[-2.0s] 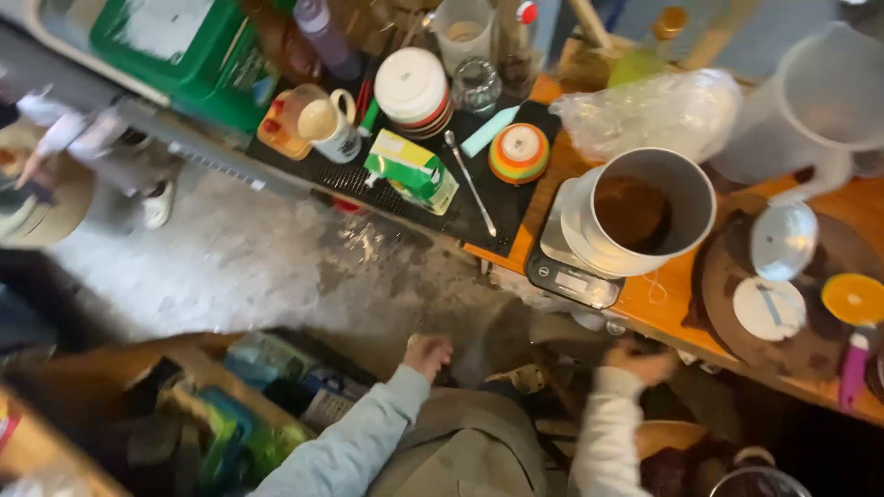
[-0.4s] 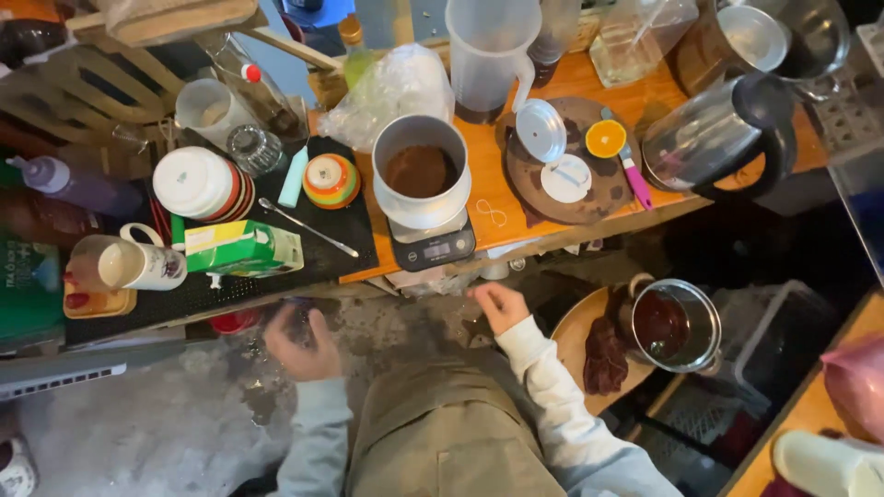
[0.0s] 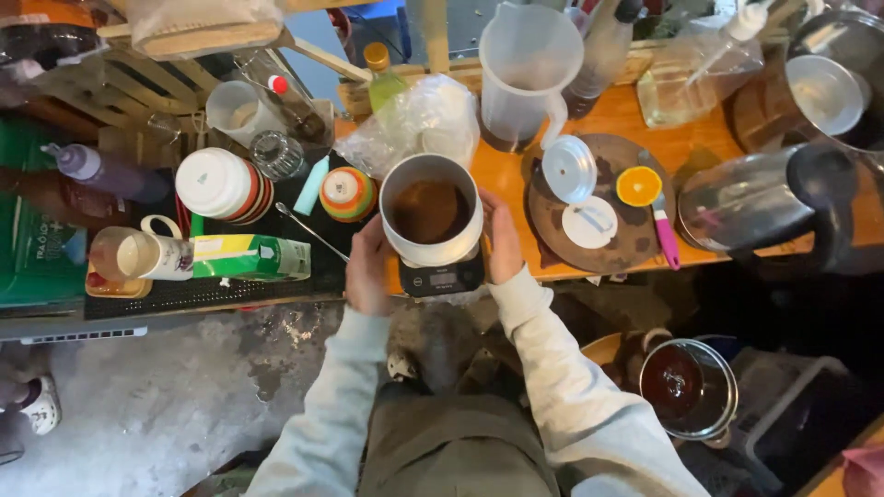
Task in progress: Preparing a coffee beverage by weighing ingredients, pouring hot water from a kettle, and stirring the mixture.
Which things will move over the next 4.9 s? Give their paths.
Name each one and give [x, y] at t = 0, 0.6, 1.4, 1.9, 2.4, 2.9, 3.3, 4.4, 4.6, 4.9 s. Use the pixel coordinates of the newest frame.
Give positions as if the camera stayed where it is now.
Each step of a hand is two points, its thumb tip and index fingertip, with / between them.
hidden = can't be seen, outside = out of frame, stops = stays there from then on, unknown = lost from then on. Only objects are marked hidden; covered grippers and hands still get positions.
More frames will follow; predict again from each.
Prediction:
large metal coffee filter pot: [431, 208] [417, 272] [426, 312] [436, 215] [425, 217] [409, 240] [430, 214] [440, 210] stops
left hand: [356, 231]/[382, 212] [359, 280]/[384, 253] [363, 312]/[383, 289] [403, 265]/[403, 240] [379, 223]/[394, 212] [370, 237]/[370, 229] [385, 229]/[400, 217] [389, 227]/[393, 213] stops
right hand: [500, 208]/[477, 191] [477, 265]/[467, 254] [480, 305]/[469, 302] [498, 179]/[483, 186] [474, 217]/[471, 207] [477, 229]/[487, 214] [485, 208]/[498, 195] [486, 223]/[509, 197] [486, 223]/[505, 199] [485, 224]/[499, 206]

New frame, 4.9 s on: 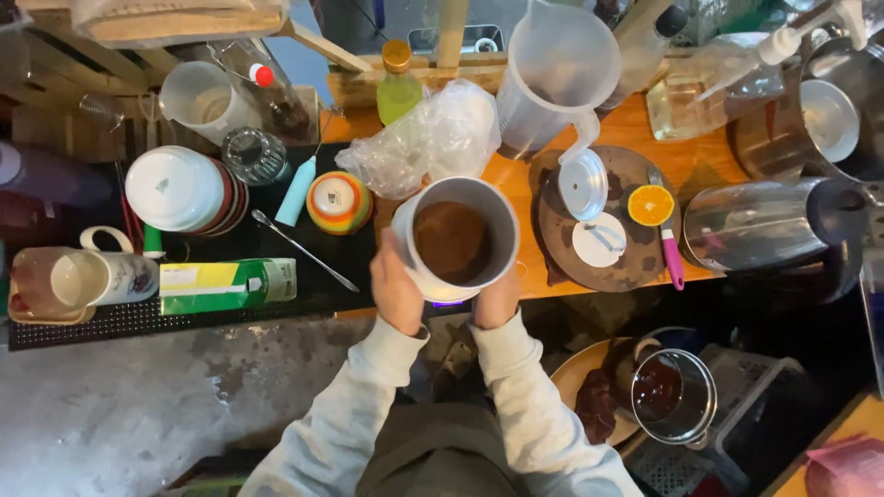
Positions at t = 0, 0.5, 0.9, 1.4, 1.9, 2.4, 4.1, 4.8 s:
steel electric kettle with black handle: [776, 228] [776, 228] [776, 228] [776, 228] [776, 228] [776, 228] [812, 334] [641, 288]
left hand: [384, 246]/[390, 230] [398, 228]/[422, 220] [394, 230]/[424, 227] [394, 226]/[420, 220] [395, 223]/[411, 216] [394, 262]/[421, 229] [401, 373]/[409, 360] [389, 386]/[397, 377]
right hand: [493, 241]/[507, 221] [486, 235]/[482, 226] [485, 241]/[480, 233] [504, 226]/[478, 232] [506, 214]/[477, 222] [627, 240]/[595, 226] [874, 427]/outside [800, 351]/[818, 358]

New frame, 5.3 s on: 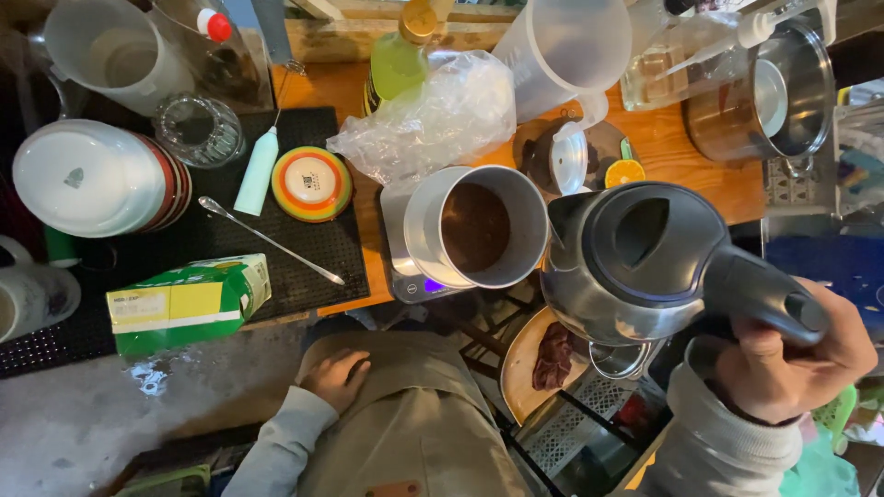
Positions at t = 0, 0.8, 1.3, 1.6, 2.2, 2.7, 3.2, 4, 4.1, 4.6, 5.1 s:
steel electric kettle with black handle: [639, 264] [643, 305] [626, 311] [653, 280] [665, 315] [640, 306] [667, 295] [670, 287] [667, 294] [643, 306] [664, 286]
right hand: [755, 323]/[781, 292] [756, 374]/[785, 329] [755, 387]/[784, 335] [792, 357]/[815, 318] [794, 370]/[820, 343] [787, 365]/[811, 338] [795, 353]/[823, 329] [800, 353]/[819, 317] [805, 359]/[822, 322] [788, 367]/[803, 321] [790, 343]/[816, 314]

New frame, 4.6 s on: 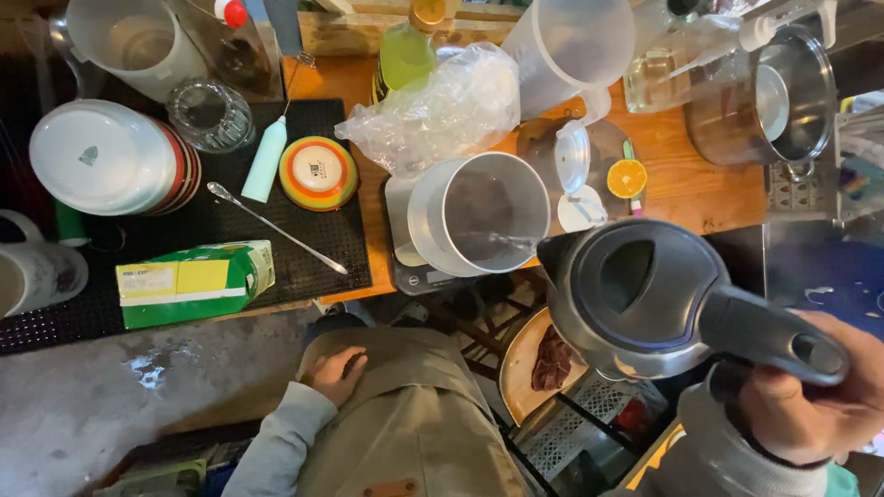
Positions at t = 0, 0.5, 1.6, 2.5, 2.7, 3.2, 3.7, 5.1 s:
steel electric kettle with black handle: [641, 298] [662, 279] [735, 292] [744, 207] [735, 193] stops
dark brown cloth: [552, 360] [552, 360] [552, 360] [552, 360] [552, 360] [552, 360] [552, 360] [459, 281]
left hand: [364, 358]/[366, 350] [362, 360]/[363, 351] [367, 348]/[366, 339] [381, 364]/[375, 360] [408, 358]/[406, 347] [428, 355]/[419, 342] [395, 367]/[383, 358] [367, 368]/[362, 357]
right hand: [783, 357]/[799, 315] [786, 335]/[812, 309] [833, 377]/[810, 374] [769, 244]/[759, 257] [755, 233]/[744, 241] [630, 280]/[622, 281] [599, 317]/[590, 309] [454, 269]/[474, 269]

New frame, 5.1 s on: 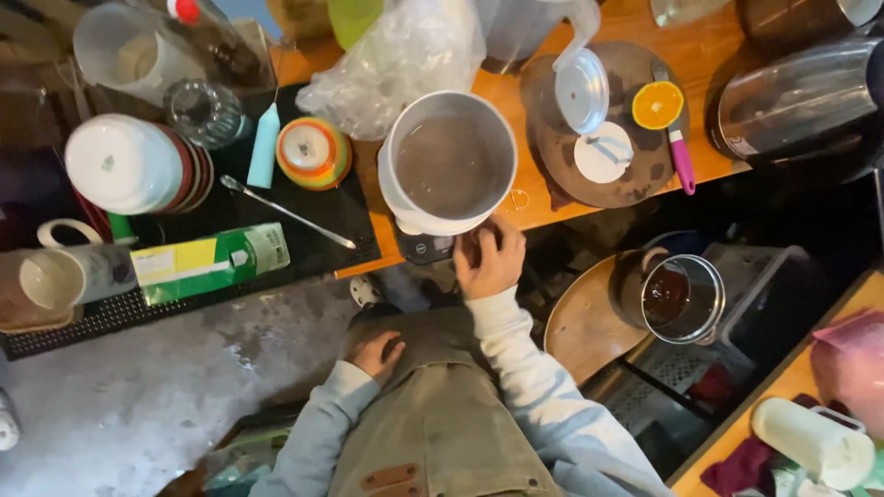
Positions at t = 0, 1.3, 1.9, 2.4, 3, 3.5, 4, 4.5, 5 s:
long metal bar spoon: [287, 211] [287, 211] [287, 211] [287, 211] [273, 205] [365, 274] [660, 173] [534, 112] [507, 131]
dark brown cloth: [471, 248] [465, 257] [532, 141] stops
left hand: [405, 342]/[402, 332] [411, 337]/[406, 323] [420, 330]/[415, 316] [398, 311]/[391, 328] [396, 336]/[395, 328] [343, 274]/[370, 274] [487, 385]/[513, 366] [479, 357]/[494, 329] [477, 348]/[485, 318]
right hand: [462, 235]/[482, 233] [467, 275]/[457, 252] [519, 191]/[540, 154] [573, 203]/[560, 215] [313, 238]/[323, 226] [388, 285]/[384, 274] [717, 223]/[673, 208] [587, 139]/[569, 140] [552, 169]/[539, 167]

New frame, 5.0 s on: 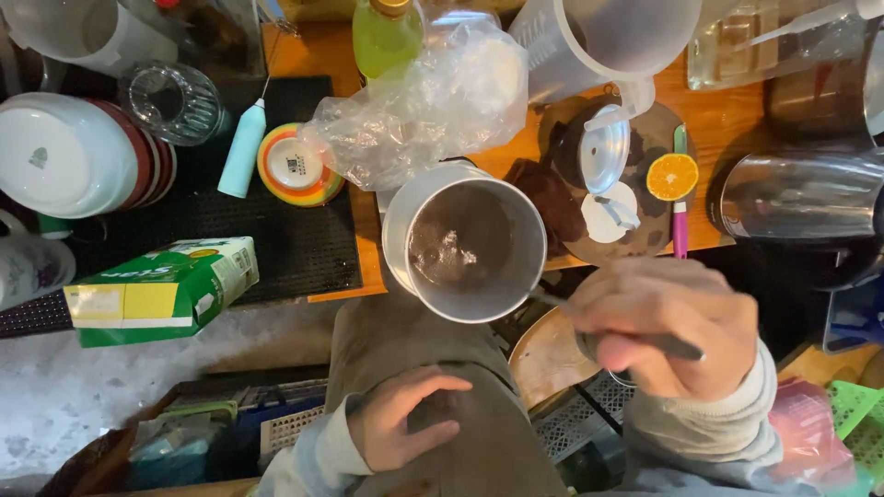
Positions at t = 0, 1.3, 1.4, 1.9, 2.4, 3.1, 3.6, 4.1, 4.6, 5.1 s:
long metal bar spoon: [569, 306] [528, 250] [555, 262] [543, 302] [537, 290] [513, 293] [542, 296] [520, 311] [516, 227] [528, 311]
left hand: [459, 426]/[470, 391] [454, 419]/[466, 383] [453, 418]/[465, 381] [452, 416]/[464, 380] [452, 412]/[464, 378] [453, 410]/[465, 376] stops
right hand: [607, 353]/[582, 318] [544, 299]/[541, 274] [571, 297]/[562, 274] [563, 333]/[552, 299] [557, 324]/[549, 295] [537, 327]/[533, 304] [544, 324]/[542, 300] [532, 352]/[532, 323] [527, 264]/[525, 245] [535, 371]/[543, 339]

